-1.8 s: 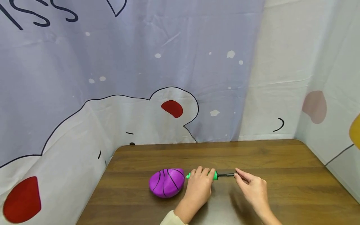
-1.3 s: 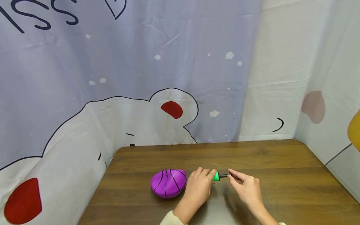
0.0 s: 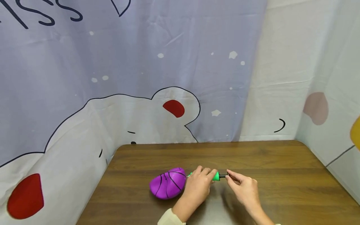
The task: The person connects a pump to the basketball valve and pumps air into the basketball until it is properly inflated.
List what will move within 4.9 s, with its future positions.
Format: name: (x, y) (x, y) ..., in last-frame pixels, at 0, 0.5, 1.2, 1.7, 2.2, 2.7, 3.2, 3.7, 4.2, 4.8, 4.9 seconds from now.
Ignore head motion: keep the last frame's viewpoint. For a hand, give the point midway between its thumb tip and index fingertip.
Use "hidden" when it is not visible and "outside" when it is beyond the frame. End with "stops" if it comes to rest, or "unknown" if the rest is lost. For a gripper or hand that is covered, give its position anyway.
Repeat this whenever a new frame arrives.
right hand: (225, 172) (246, 168) (223, 173) (245, 169) (234, 171) (229, 172) (247, 169) (229, 171) (231, 171) (244, 168) (240, 169)

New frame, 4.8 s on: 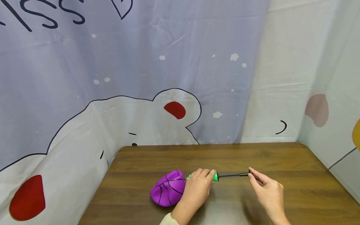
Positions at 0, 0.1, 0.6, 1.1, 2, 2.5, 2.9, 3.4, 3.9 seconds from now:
right hand: (245, 170) (242, 171) (222, 174) (245, 171) (223, 175) (244, 173) (240, 172) (222, 176) (244, 171)

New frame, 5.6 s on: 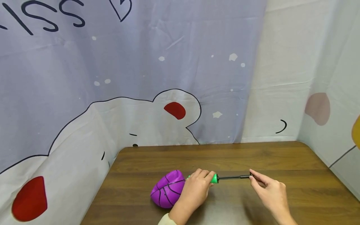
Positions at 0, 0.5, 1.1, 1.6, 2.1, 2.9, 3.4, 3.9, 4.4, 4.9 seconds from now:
right hand: (247, 172) (228, 174) (236, 172) (241, 171) (222, 175) (243, 172) (222, 175) (240, 171) (241, 172) (221, 176)

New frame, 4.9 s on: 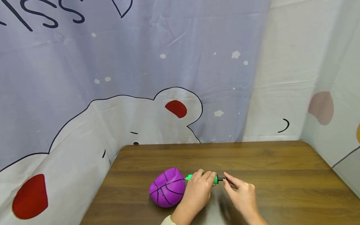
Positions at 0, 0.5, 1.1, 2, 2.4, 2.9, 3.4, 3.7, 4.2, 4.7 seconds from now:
right hand: (223, 175) (243, 172) (240, 173) (244, 173) (245, 173) (226, 176) (243, 174) (248, 174) (235, 174) (231, 175)

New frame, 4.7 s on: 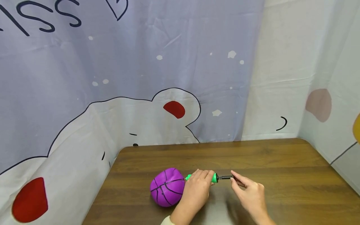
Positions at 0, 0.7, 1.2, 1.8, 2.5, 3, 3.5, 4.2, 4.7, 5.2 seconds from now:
right hand: (229, 174) (244, 173) (221, 175) (242, 172) (228, 174) (227, 174) (244, 172) (221, 176) (235, 173) (242, 174)

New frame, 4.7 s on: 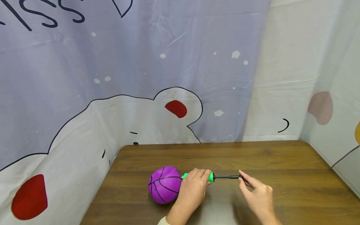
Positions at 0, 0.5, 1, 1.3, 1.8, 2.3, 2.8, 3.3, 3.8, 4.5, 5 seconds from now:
right hand: (237, 174) (244, 175) (222, 176) (224, 176) (243, 176) (244, 176) (221, 178) (235, 177) (243, 176) (225, 178) (234, 177)

